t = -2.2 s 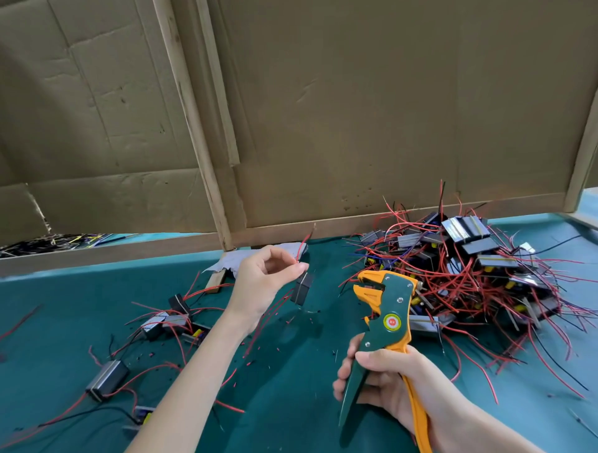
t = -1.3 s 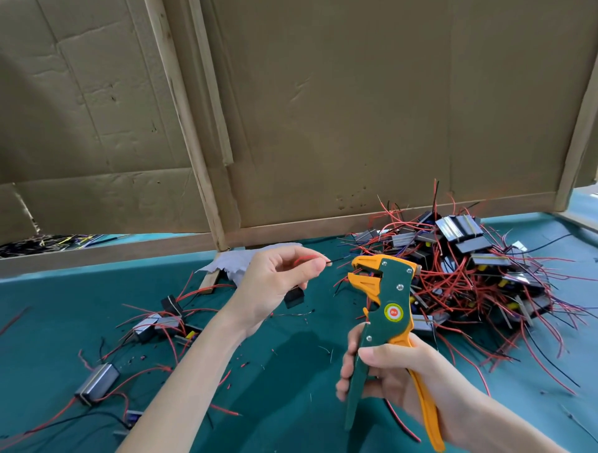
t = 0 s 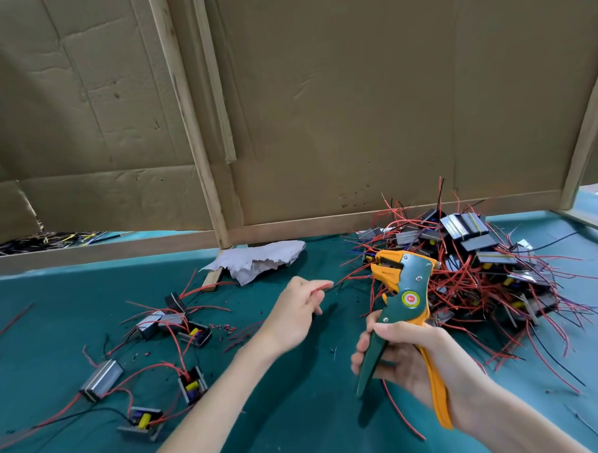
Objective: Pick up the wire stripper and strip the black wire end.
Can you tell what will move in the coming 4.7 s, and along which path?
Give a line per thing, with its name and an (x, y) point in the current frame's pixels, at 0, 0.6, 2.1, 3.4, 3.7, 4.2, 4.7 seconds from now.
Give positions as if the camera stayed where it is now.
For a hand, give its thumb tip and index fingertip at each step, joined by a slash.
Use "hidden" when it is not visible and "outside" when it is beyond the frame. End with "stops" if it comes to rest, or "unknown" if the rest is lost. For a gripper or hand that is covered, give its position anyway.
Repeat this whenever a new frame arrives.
green and orange wire stripper: (408, 310) (408, 309) (410, 309) (402, 316) (397, 320) stops
small black module with red and black wires: (314, 309) (314, 315) (315, 306) (314, 285) (407, 195) hidden hidden
black and silver module with long red wires: (175, 303) (175, 303) (175, 303) (175, 303) (175, 303) (175, 303) (177, 278)
left hand: (318, 289)/(332, 281) (325, 291)/(328, 293) (339, 261)/(340, 269) (332, 252)/(336, 263) (395, 158)/(404, 161) (282, 259)/(294, 251) (191, 268)/(185, 275)
right hand: (367, 339)/(361, 334) (372, 335)/(364, 335) (379, 347)/(366, 344) (364, 361)/(353, 346) (363, 356)/(352, 346) (360, 355)/(348, 344) (361, 349)/(351, 346)

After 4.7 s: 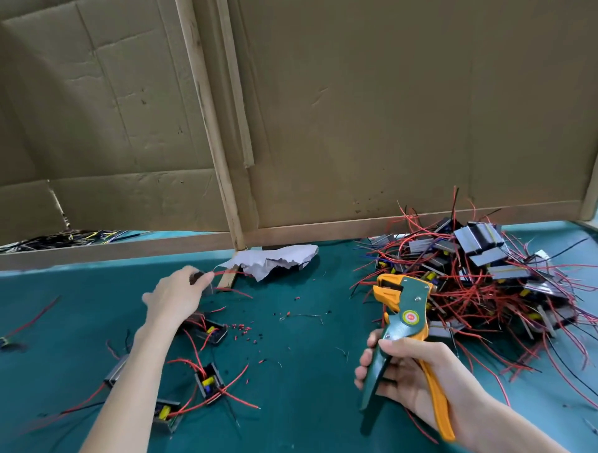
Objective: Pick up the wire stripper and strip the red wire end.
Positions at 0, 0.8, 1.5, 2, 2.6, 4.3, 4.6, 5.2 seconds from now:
green and orange wire stripper: (408, 327) (409, 328) (413, 328) (415, 332) (422, 322) hidden hidden hidden
black and silver module with long red wires: (196, 278) (199, 313) (315, 299) (305, 310) (323, 307) hidden hidden hidden
left hand: (208, 269)/(202, 276) (274, 271)/(274, 269) (343, 273)/(343, 271) (344, 284)/(344, 285) (342, 269)/(351, 287) unknown
right hand: (376, 355)/(365, 352) (377, 357)/(365, 352) (377, 368)/(361, 357) (382, 376)/(371, 371) (386, 359)/(377, 354) unknown

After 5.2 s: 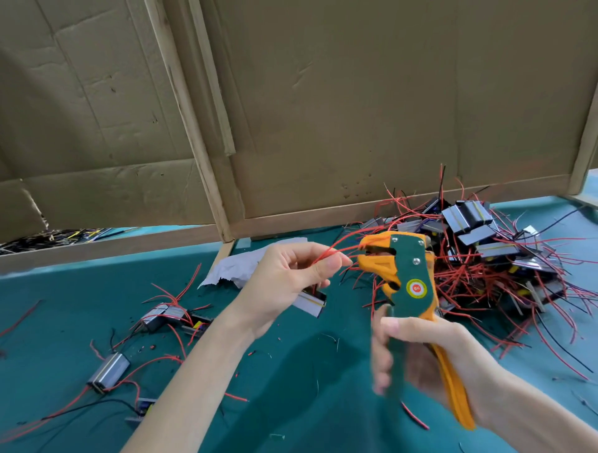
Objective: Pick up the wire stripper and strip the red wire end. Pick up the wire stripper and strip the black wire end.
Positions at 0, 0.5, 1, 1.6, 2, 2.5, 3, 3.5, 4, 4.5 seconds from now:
green and orange wire stripper: hidden (392, 314) (393, 310) (412, 294) (410, 296) (410, 296) (395, 309) (392, 319) (401, 312) (389, 313)
black and silver wired module with yellow core: (197, 328) (197, 328) (197, 328) (197, 330) (259, 316) (293, 309) (296, 304) (291, 313) (303, 318) (313, 323)

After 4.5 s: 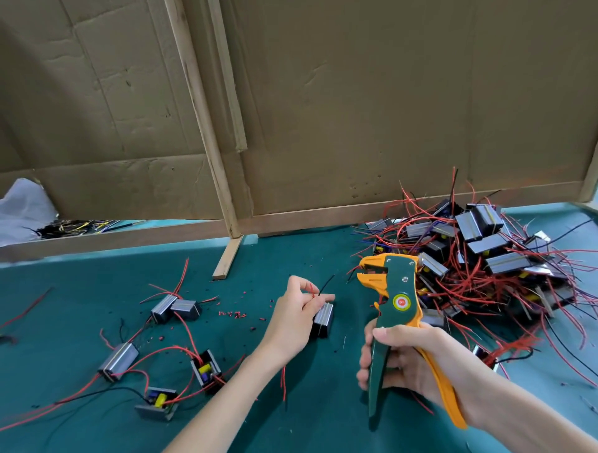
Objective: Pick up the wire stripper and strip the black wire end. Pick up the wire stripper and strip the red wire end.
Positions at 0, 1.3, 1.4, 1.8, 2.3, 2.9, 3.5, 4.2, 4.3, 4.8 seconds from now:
green and orange wire stripper: (400, 312) (401, 322) (401, 323) (405, 327) (407, 311) (402, 310) (401, 313) (401, 312) (403, 311) (407, 310)
black and silver wired module with yellow core: (322, 319) (310, 310) (310, 312) (305, 315) (366, 202) hidden hidden hidden hidden hidden
black and silver wired module with yellow core: (206, 369) (206, 369) (206, 369) (206, 369) (206, 369) (232, 346) (255, 327) (312, 300) (308, 316) (320, 325)
ribbed silver module with red and black wires: (119, 361) (119, 361) (119, 361) (119, 361) (119, 361) (119, 361) (135, 349) (157, 336) stops
left hand: (322, 292)/(316, 294) (339, 282)/(345, 280) (341, 285)/(345, 281) (338, 288)/(343, 288) (354, 170)/(350, 153) (298, 290)/(276, 245) (265, 331)/(250, 293) (301, 262)/(294, 254) (295, 275)/(298, 272) (337, 333)/(337, 331)
right hand: (371, 341)/(364, 346) (367, 358)/(371, 365) (369, 360)/(372, 364) (365, 363)/(379, 372) (372, 353)/(361, 338) (370, 346)/(359, 335) (366, 341)/(357, 335) (368, 343)/(358, 336) (368, 340)/(359, 334) (373, 338)/(363, 333)

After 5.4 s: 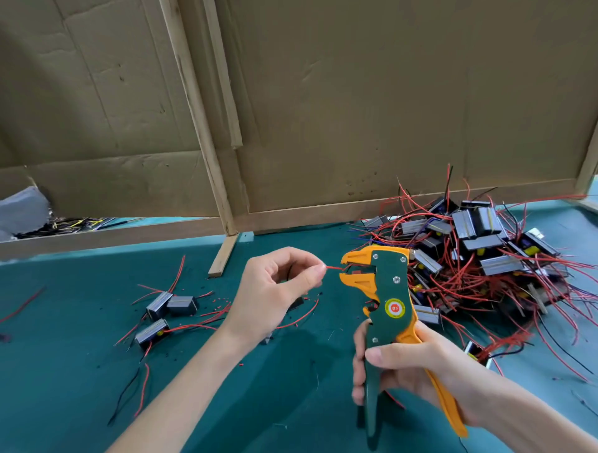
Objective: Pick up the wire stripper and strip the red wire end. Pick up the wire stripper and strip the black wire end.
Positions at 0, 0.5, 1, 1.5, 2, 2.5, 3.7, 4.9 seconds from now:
green and orange wire stripper: (393, 318) (393, 319) (392, 322) (409, 308) (391, 320) (389, 325) (396, 311) (408, 299)
black and silver wired module with yellow core: (296, 301) (300, 313) (298, 314) (315, 315) (300, 298) (296, 316) hidden hidden
black and silver wired module with yellow core: (150, 396) (150, 396) (150, 396) (150, 396) (150, 396) (150, 396) (150, 396) (273, 308)
left hand: (325, 270)/(325, 273) (330, 274)/(332, 279) (330, 275)/(331, 281) (330, 282)/(324, 284) (323, 272)/(335, 275) (332, 285)/(344, 290) (277, 262)/(293, 266) (286, 256)/(279, 229)
right hand: (363, 362)/(355, 357) (361, 364)/(355, 358) (361, 370)/(357, 366) (359, 344)/(376, 362) (360, 367)/(356, 359) (358, 378)/(356, 371) (367, 350)/(352, 333) (375, 335)/(361, 324)

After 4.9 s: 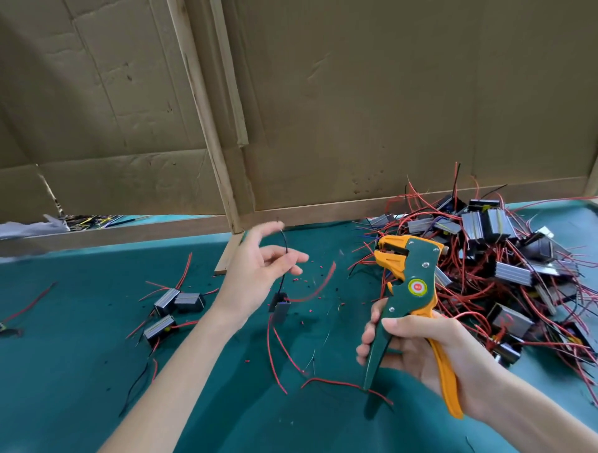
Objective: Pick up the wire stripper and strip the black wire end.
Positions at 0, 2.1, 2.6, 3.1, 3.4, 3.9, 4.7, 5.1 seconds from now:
green and orange wire stripper: (415, 298) hidden (403, 317) (401, 325) (400, 322) (399, 317) (392, 318) (393, 319)
black and silver wired module with yellow core: (279, 305) (295, 328) (286, 306) (292, 316) (293, 317) (300, 285) (451, 239) (451, 239)
small grey module with red wires: (189, 303) (189, 303) (189, 303) (189, 303) (189, 303) (189, 303) (189, 303) (212, 264)
left hand: (292, 254)/(285, 227) (342, 272)/(340, 276) (330, 255)/(343, 271) (340, 274)/(351, 296) (337, 275)/(345, 300) (319, 243)/(336, 252) (192, 280)/(227, 270) (224, 271)/(217, 267)

